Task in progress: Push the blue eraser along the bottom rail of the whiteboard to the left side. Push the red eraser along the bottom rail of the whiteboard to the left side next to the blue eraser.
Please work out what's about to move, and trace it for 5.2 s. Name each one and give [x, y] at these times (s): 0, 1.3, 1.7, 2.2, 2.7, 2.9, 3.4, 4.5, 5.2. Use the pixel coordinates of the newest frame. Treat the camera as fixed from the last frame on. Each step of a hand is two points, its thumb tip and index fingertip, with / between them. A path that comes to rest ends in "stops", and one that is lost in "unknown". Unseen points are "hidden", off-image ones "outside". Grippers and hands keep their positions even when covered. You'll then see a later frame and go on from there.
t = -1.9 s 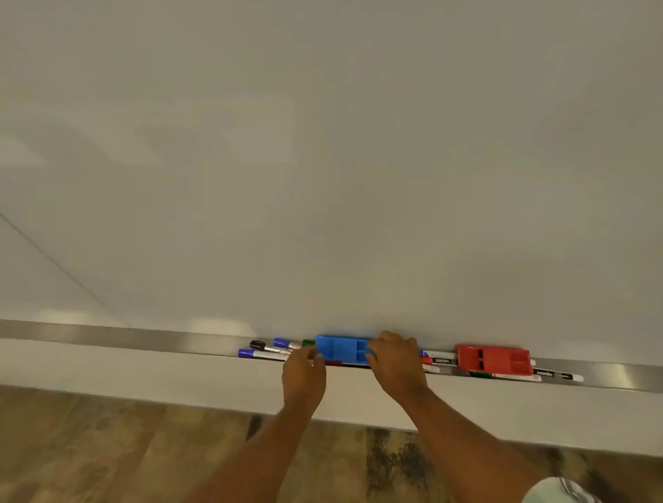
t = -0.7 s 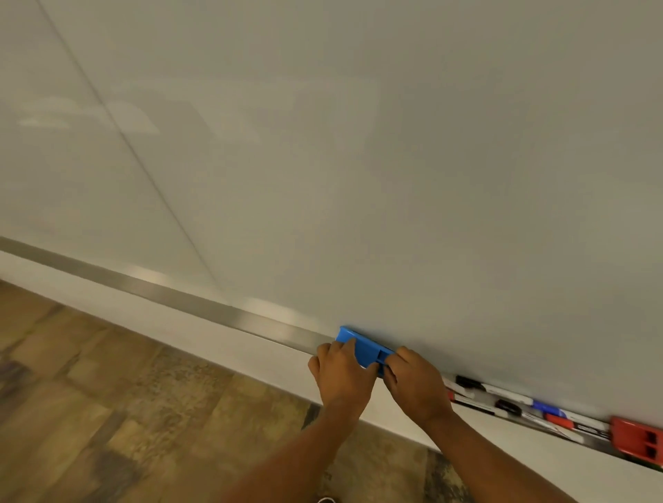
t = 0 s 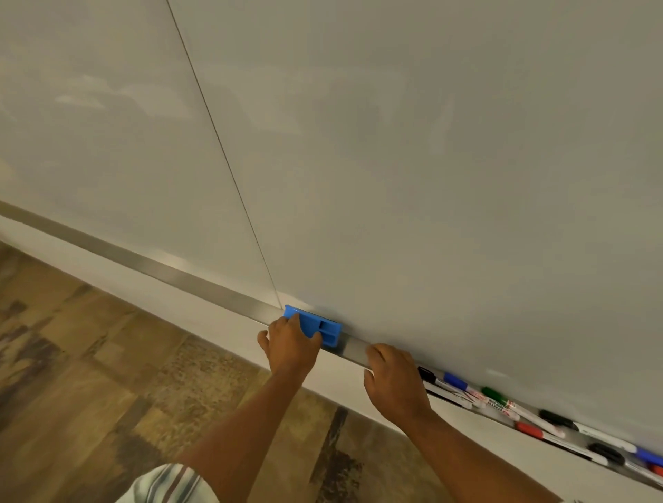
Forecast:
red eraser: outside outside outside outside outside outside outside [413, 360] [362, 351]
left hand: [316, 333]/[304, 329] [382, 355]/[362, 335] [504, 404]/[485, 376] outside outside outside outside [432, 378]/[402, 353] [370, 359]/[358, 353]
right hand: [367, 372]/[368, 358] [433, 422]/[441, 379] [538, 467]/[558, 429] outside outside outside outside [573, 453]/[570, 430] [571, 475]/[580, 453]

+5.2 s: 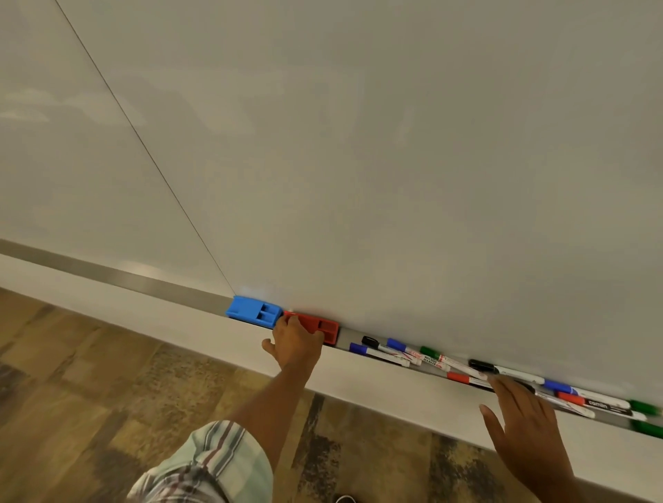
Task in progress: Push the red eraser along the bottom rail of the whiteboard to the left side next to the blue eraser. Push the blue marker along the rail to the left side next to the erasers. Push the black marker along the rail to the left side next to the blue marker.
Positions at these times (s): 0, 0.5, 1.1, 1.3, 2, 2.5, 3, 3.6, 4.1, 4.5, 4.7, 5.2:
blue-capped marker: [379, 355] [379, 355] [378, 355] [376, 355] [357, 350] stops
blue-capped marker: [415, 354] [415, 354] [415, 354] [415, 354] [415, 354] [415, 354] [415, 354] [403, 348] [360, 344] [354, 344] [363, 345] [363, 345]
black-capped marker: [392, 351] [392, 351] [392, 351] [389, 351] [386, 351] [410, 361] [448, 375] [458, 377] stops
left hand: [316, 333]/[304, 329] [315, 331]/[301, 324] [391, 395]/[381, 353] [387, 395]/[381, 355] [362, 381]/[361, 345] [362, 382]/[360, 344] [369, 383]/[361, 343] [369, 388]/[363, 346] [364, 390]/[359, 349] [359, 387]/[356, 348] [362, 388]/[358, 348] [464, 385]/[452, 353]
right hand: [482, 406]/[496, 390] [488, 405]/[501, 390] [405, 390]/[410, 355] [384, 394]/[392, 357] [378, 384]/[387, 350] [413, 404]/[418, 371] [448, 422]/[458, 392] [393, 381]/[403, 349] [358, 370]/[364, 339] [352, 372]/[358, 341] [363, 371]/[369, 341] [525, 384]/[537, 377]

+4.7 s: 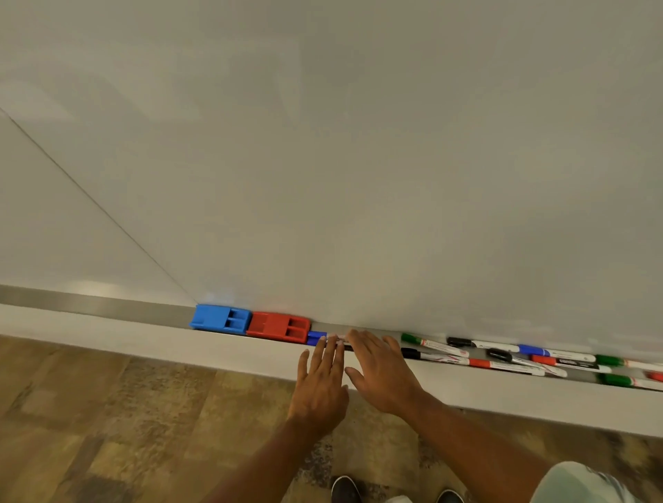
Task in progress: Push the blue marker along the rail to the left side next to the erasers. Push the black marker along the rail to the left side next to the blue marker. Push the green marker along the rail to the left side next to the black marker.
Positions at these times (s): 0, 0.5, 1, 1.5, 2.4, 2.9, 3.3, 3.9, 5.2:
blue-capped marker: [556, 354] [556, 354] [556, 354] [561, 354] [546, 351] [427, 338] [365, 328] [342, 331] [338, 330]
left hand: [345, 383]/[338, 342] [447, 367]/[431, 335] [550, 381]/[522, 340] [550, 376]/[517, 340] [534, 374]/[517, 351] [408, 352]/[398, 327] [351, 350]/[339, 315] [349, 361]/[335, 327] [408, 350]/[404, 355]
right hand: [344, 367]/[347, 334] [504, 356]/[514, 346] [594, 366]/[599, 358] [611, 368]/[613, 361] [595, 350]/[604, 356] [457, 351]/[454, 353] [396, 347]/[388, 338] [377, 346]/[365, 333] [447, 356]/[437, 355]

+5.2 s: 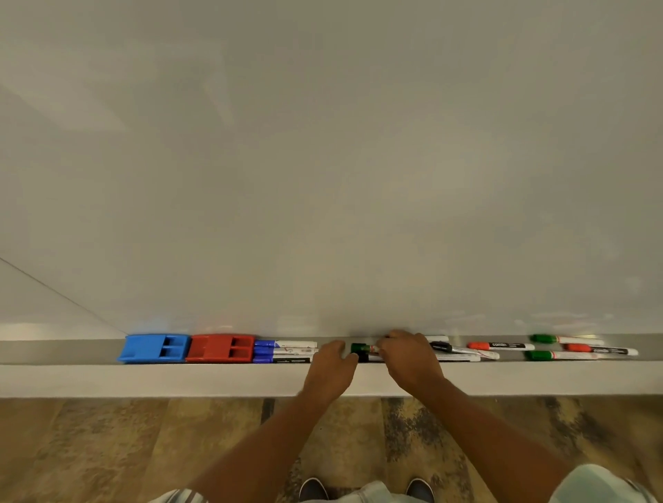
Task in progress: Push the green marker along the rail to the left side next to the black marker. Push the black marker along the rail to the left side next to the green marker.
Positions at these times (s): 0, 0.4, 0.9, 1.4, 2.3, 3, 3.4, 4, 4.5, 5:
black-capped marker: [377, 359] [377, 359] [377, 359] [385, 358] [393, 359] [386, 358] [365, 359] [356, 362] stops
green-capped marker: [376, 349] [378, 347] [376, 341] [490, 338] [560, 353] [566, 348] stops
left hand: [353, 355]/[351, 360] [354, 357]/[370, 352] [351, 346]/[360, 345] [380, 369]/[374, 350] [434, 385]/[404, 348] [399, 413]/[385, 369] [355, 429]/[345, 388] [351, 409]/[342, 369] [407, 360]/[387, 344] [403, 362]/[387, 337]
right hand: [392, 356]/[383, 355] [395, 353]/[389, 354] [388, 356]/[384, 345] [516, 353]/[500, 343] [589, 363]/[576, 351] [414, 382]/[404, 355] [368, 390]/[364, 354] [374, 373]/[377, 352] [448, 345]/[453, 350] [439, 342]/[438, 343]

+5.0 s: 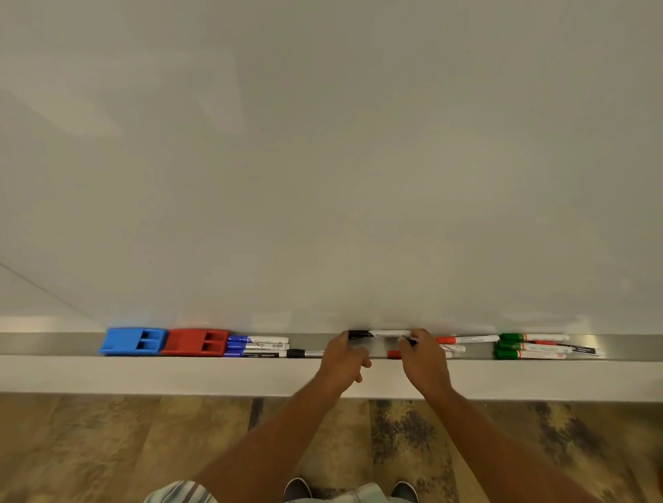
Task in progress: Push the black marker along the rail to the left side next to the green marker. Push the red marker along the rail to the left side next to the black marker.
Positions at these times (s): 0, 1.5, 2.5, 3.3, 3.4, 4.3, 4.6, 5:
black-capped marker: [379, 334] [318, 346] stops
black-capped marker: [436, 345] [428, 344] [433, 342] [396, 338] [375, 339] [321, 339] [320, 337] [315, 338]
left hand: [364, 357]/[354, 333] [304, 363]/[287, 335] [357, 373]/[349, 342] [322, 377]/[311, 343] [321, 377]/[311, 343] [304, 381]/[296, 345] [305, 378]/[296, 343] [311, 379]/[302, 343]
right hand: [403, 338]/[403, 340] [398, 341]/[396, 349] [457, 348]/[446, 343] [426, 353]/[413, 342] [400, 351]/[389, 341] [340, 353]/[330, 343] [333, 357]/[326, 344] [324, 362]/[319, 349]

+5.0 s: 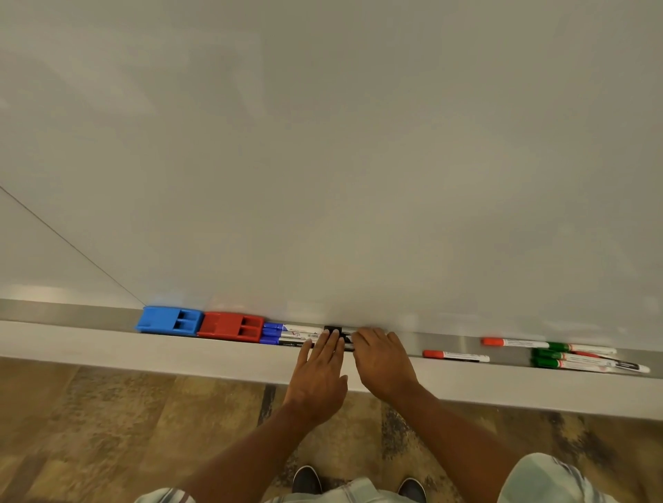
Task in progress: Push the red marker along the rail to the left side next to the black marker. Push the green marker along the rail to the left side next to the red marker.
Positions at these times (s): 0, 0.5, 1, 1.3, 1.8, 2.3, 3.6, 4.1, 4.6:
red-capped marker: [456, 356] [458, 356] [447, 355] [411, 353] stops
red-capped marker: [515, 343] [515, 343] [515, 343] [515, 343] [515, 343] [518, 343] [438, 342] [424, 346] [419, 345]
left hand: [348, 372]/[339, 335] [362, 374]/[356, 337] [395, 379]/[389, 338] [383, 379]/[375, 337] [408, 374]/[403, 341] [513, 364]/[481, 338] [433, 366]/[419, 343] [421, 376]/[398, 335] [420, 384]/[404, 340]
right hand: [361, 356]/[356, 342] [420, 352]/[421, 342] [449, 373]/[451, 350] [415, 372]/[418, 343] [475, 360]/[481, 348] [549, 355]/[549, 349] [459, 354]/[458, 345] [444, 357]/[447, 354] [438, 358]/[440, 349]

